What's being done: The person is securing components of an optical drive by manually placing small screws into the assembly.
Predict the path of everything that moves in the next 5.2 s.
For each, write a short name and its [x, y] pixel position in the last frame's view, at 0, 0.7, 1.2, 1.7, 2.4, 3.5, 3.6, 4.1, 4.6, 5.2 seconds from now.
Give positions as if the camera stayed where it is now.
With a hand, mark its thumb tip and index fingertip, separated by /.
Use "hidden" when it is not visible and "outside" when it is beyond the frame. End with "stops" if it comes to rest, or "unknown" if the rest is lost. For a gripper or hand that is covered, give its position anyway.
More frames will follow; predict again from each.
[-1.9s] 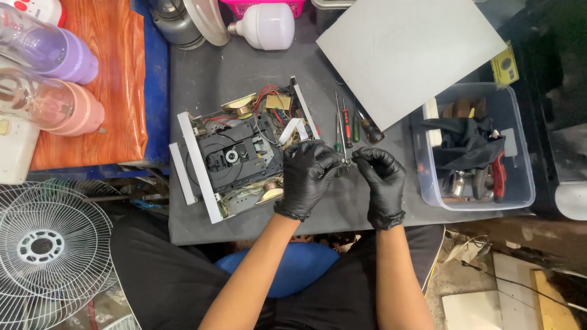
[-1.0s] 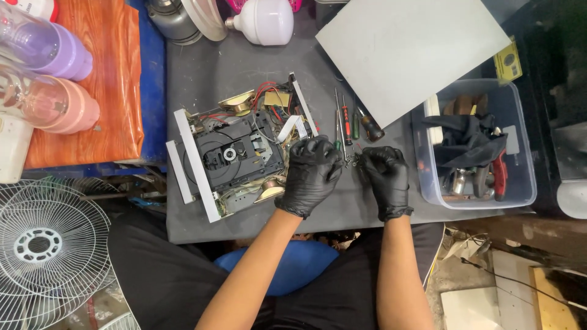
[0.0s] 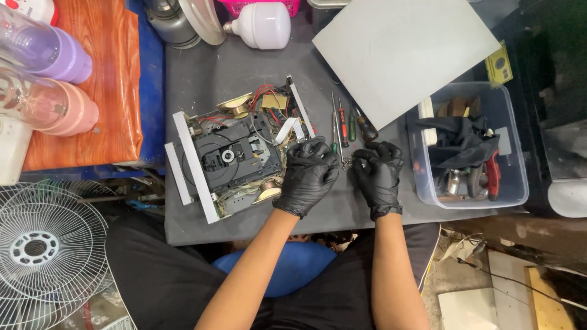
right hand: [358, 159]/[357, 154] [356, 162]/[356, 160] [369, 165]/[369, 159] [359, 164]/[360, 163] [371, 157]/[372, 156] [344, 165]/[344, 159] [348, 167]/[346, 159] [359, 164]/[359, 157] [358, 163]/[357, 155] [365, 163]/[362, 155]

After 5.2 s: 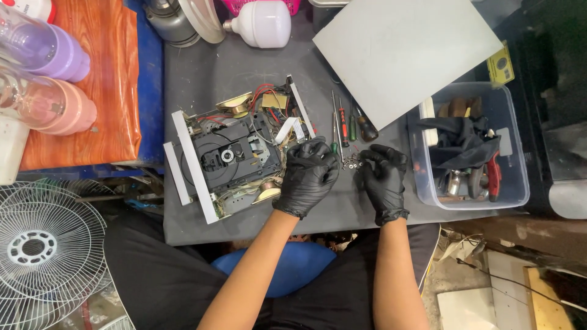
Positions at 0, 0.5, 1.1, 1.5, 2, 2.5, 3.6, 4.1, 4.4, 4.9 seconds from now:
right hand: [365, 163]/[363, 155] [359, 165]/[358, 160] [354, 162]/[357, 158] [356, 162]/[358, 160] [357, 161]/[357, 163] [355, 165]/[355, 161] [354, 164]/[355, 161] [353, 162]/[356, 157] [352, 161]/[355, 156] [355, 159]/[351, 152]

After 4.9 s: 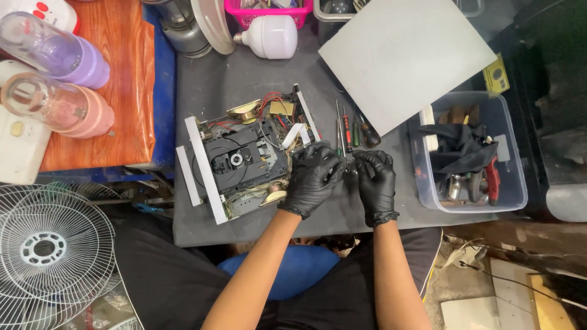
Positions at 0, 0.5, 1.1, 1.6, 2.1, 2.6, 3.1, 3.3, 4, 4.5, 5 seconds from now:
small metal screw: [351, 157] [305, 154] [213, 160] [206, 171] hidden hidden hidden hidden hidden hidden hidden
left hand: [340, 166]/[338, 168] [305, 171]/[304, 154] [215, 165]/[203, 164] [197, 170]/[193, 170] [189, 174]/[177, 153] [189, 180]/[171, 157] stops
right hand: [360, 163]/[356, 156] [309, 156]/[311, 152] [223, 160]/[228, 152] [200, 164]/[206, 156] [218, 162]/[214, 158] [224, 167]/[222, 164] [227, 170]/[226, 164] [218, 169]/[222, 164] stops

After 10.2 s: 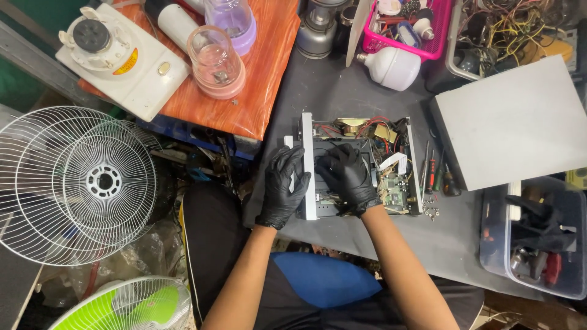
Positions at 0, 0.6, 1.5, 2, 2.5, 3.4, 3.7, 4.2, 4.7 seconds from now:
left hand: [310, 173]/[305, 149] [311, 173]/[307, 150] [310, 173]/[306, 150] [310, 173]/[306, 150] [309, 173]/[305, 150] [310, 173]/[304, 150] [310, 173]/[305, 150] [311, 173]/[306, 151] [346, 182]/[352, 159]
right hand: [318, 167]/[322, 165] [318, 166]/[321, 163] [319, 167]/[322, 165] [317, 164]/[321, 163] [317, 168]/[321, 166] [318, 165]/[323, 165] [316, 166]/[322, 164] [325, 167]/[321, 162] [422, 181]/[420, 164]

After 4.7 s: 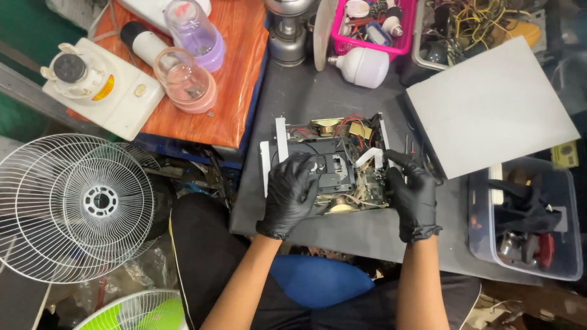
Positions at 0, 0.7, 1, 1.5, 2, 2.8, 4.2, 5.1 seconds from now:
small green-handled screwdriver: [404, 169] [404, 169] [405, 171] [417, 170] [361, 182] [302, 159] [309, 159] [309, 159]
left hand: [316, 179]/[317, 156] [404, 202]/[411, 178] [401, 201]/[411, 178] [401, 197]/[409, 176] [349, 165]/[348, 173] [284, 159]/[285, 167] [295, 182]/[283, 152] [298, 166]/[292, 168]
right hand: [386, 171]/[382, 155] [399, 183]/[405, 182] [399, 185]/[406, 183] [418, 179]/[425, 176] [367, 187]/[368, 182] [331, 163]/[332, 152] [333, 152]/[330, 150] [326, 156]/[321, 153]

